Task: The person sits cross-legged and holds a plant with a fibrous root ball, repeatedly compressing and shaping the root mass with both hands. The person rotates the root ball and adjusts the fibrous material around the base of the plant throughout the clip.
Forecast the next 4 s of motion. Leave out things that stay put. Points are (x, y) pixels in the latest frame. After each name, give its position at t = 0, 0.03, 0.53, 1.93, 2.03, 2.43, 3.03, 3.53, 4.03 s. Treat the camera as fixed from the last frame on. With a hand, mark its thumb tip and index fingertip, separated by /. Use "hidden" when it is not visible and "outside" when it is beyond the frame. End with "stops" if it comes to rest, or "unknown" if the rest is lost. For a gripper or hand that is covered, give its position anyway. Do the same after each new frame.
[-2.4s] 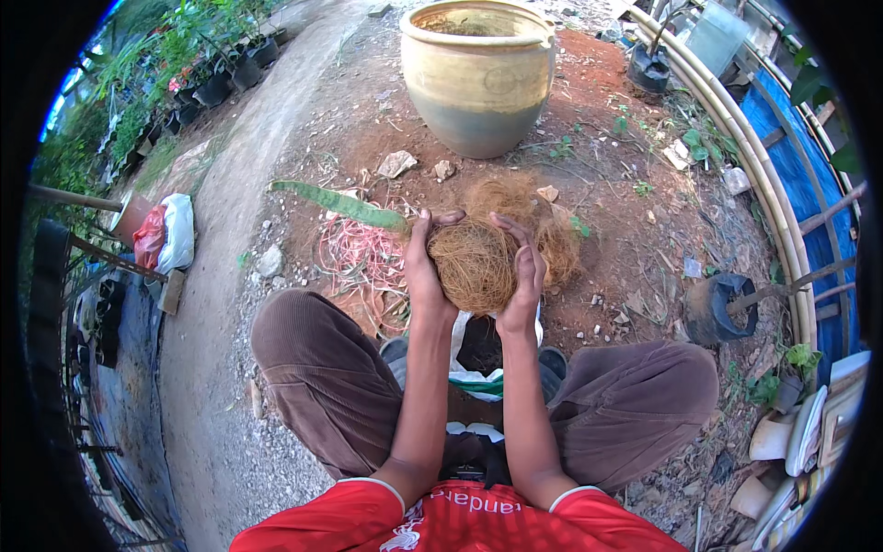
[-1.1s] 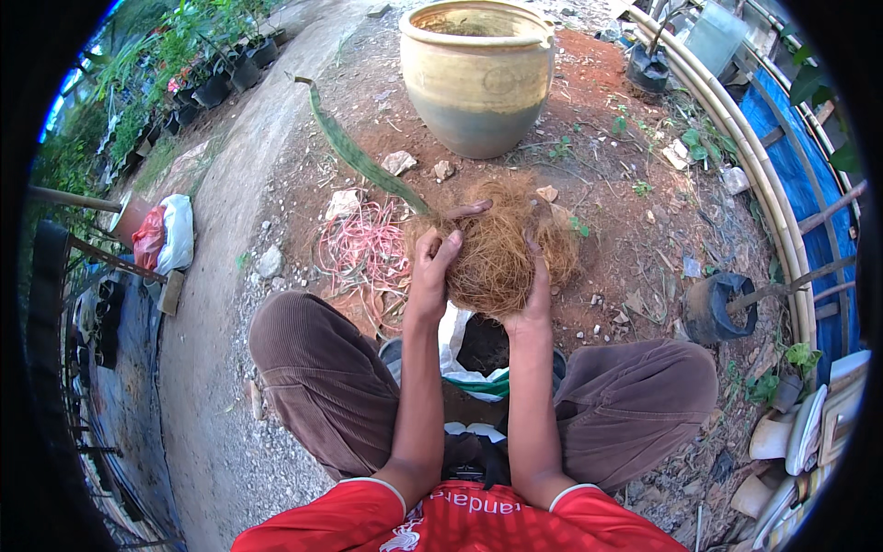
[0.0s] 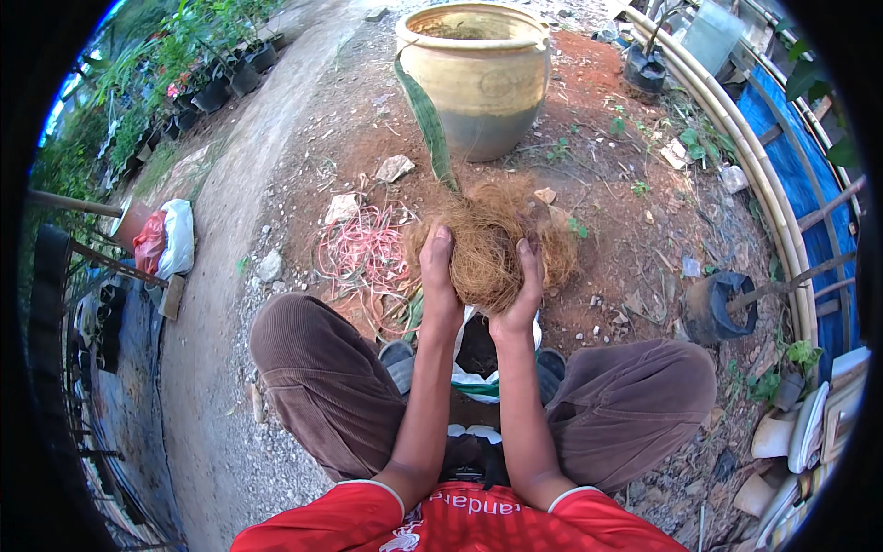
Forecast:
snake plant with coconut fiber root ball: (484, 258) (485, 258) (479, 254) (484, 256) (485, 257) (473, 253) (462, 245) stops
left hand: (433, 227)/(463, 213) (436, 227)/(464, 215) (431, 225)/(460, 235) (426, 243)/(469, 224) (427, 243)/(474, 224) (419, 236)/(461, 218) (416, 239)/(442, 219) (409, 241)/(437, 218) (421, 240)/(443, 221)
right hand: (525, 242)/(514, 219) (525, 243)/(516, 219) (512, 249)/(524, 220) (545, 237)/(550, 219) (546, 236)/(550, 219) (526, 231)/(523, 221) (500, 239)/(504, 239) (480, 245)/(490, 235) (471, 251)/(476, 243)

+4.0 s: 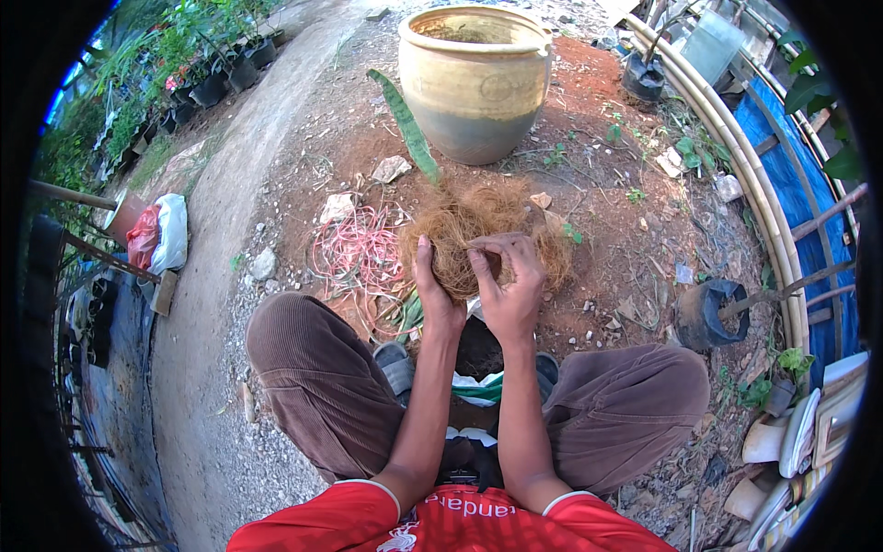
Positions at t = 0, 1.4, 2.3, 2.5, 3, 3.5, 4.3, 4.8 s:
left hand: (420, 242)/(442, 224) (430, 245)/(443, 219) (450, 241)/(434, 220) (441, 238)/(439, 219) (426, 238)/(451, 222) (447, 243)/(452, 225) (444, 243)/(446, 227) (422, 239)/(446, 220)
right hand: (471, 254)/(476, 246) (477, 241)/(497, 211) (474, 246)/(477, 229) (474, 242)/(483, 222) (488, 245)/(493, 237) (476, 244)/(495, 215) (463, 252)/(471, 214) (480, 249)/(479, 228)

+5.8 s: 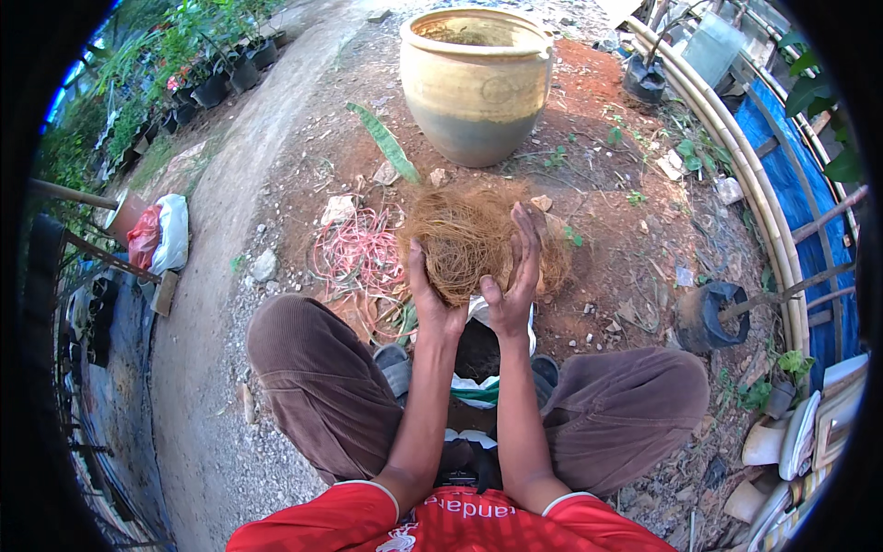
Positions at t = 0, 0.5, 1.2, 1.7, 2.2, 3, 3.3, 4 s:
snake plant with coconut fiber root ball: (459, 250) (493, 256) (473, 260) (480, 251) (462, 245) (461, 262) stops
left hand: (410, 245)/(436, 223) (464, 246)/(431, 215) (411, 235)/(444, 219) (469, 250)/(453, 222) (445, 237)/(431, 219) (395, 258)/(432, 231) (394, 261)/(432, 227) (388, 261)/(425, 228)
right hand: (480, 271)/(515, 215) (539, 257)/(514, 232) (489, 259)/(503, 221) (522, 243)/(521, 219) (489, 249)/(504, 238) (539, 240)/(547, 224) (539, 240)/(548, 222) (513, 245)/(528, 237)

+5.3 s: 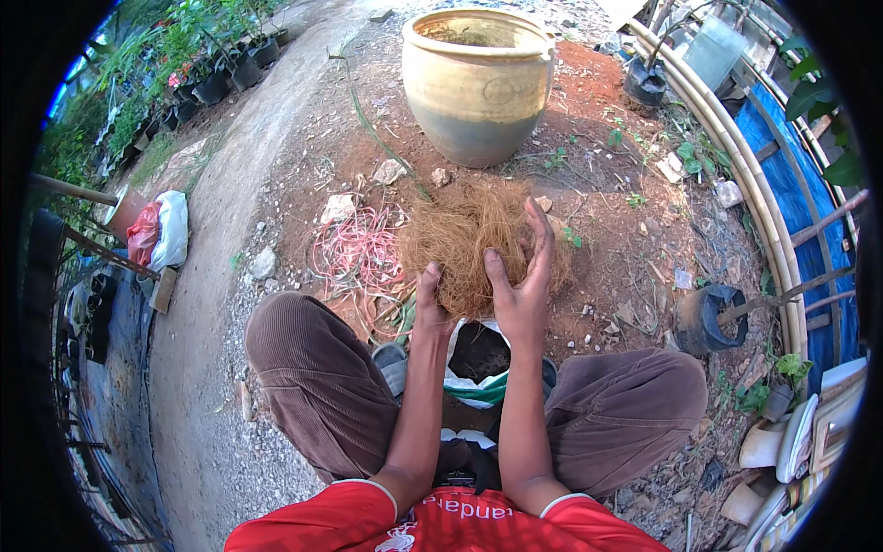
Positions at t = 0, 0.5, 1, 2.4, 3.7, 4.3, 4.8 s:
snake plant with coconut fiber root ball: (468, 255) (480, 254) (502, 261) (522, 251) (509, 262) (533, 253) (535, 256)
left hand: (430, 265)/(449, 234) (460, 261)/(441, 218) (455, 241)/(472, 230) (506, 269)/(491, 254) (471, 250)/(476, 228) (514, 278)/(505, 261) (500, 278)/(488, 264)
right hand: (495, 245)/(520, 208) (512, 249)/(512, 225) (557, 254)/(522, 224) (567, 250)/(538, 222) (562, 257)/(529, 227) (581, 260)/(549, 226) (583, 258)/(553, 222)

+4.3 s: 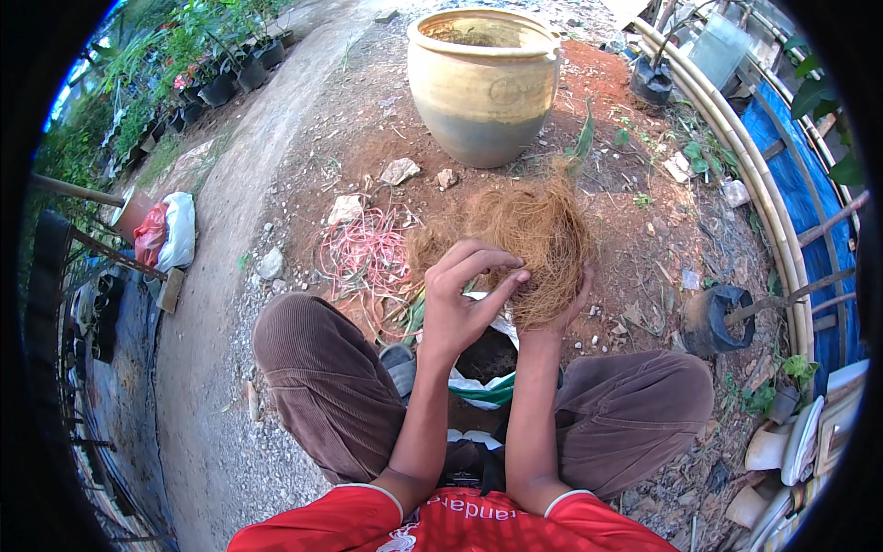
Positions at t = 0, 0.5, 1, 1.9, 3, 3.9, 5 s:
snake plant with coconut fiber root ball: (539, 254) (542, 257) (539, 257) (534, 255) (503, 256) (500, 256) (460, 238)
left hand: (520, 279)/(512, 263) (506, 279)/(494, 265) (527, 306)/(518, 294) (512, 285)/(505, 262) (501, 275)/(476, 222) (516, 284)/(471, 211) (470, 256)/(437, 221)
right hand: (588, 261)/(556, 227) (590, 259)/(560, 223) (585, 260)/(553, 228) (581, 257)/(555, 226) (548, 253)/(570, 205) (543, 242)/(546, 236) (459, 297)/(500, 225)

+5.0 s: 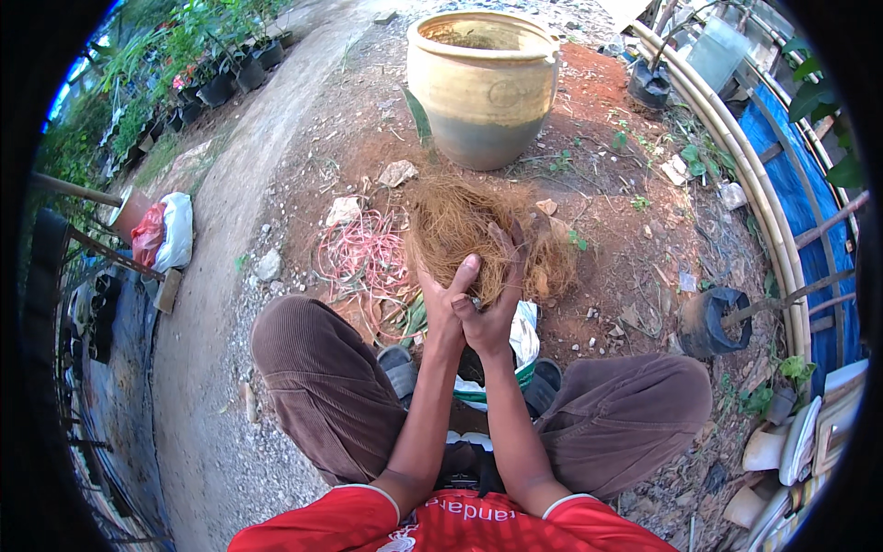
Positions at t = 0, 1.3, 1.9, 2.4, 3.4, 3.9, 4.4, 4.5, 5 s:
snake plant with coconut fiber root ball: (459, 240) (500, 292) (485, 299) (481, 293) (523, 299) (522, 294) (521, 297) (527, 302) (510, 302)
left hand: (469, 258)/(436, 223) (483, 255)/(486, 241) (446, 247)/(473, 243) (439, 244)/(463, 242) (508, 278)/(500, 250) (506, 270)/(494, 224) (504, 270)/(506, 234) (511, 282)/(516, 240) (491, 272)/(491, 242)
right hand: (458, 299)/(499, 228) (538, 284)/(534, 259) (528, 297)/(527, 260) (536, 273)/(526, 238) (554, 286)/(554, 262) (549, 292)/(561, 266) (539, 306)/(553, 268) (550, 305)/(555, 274) (527, 306)/(538, 269)

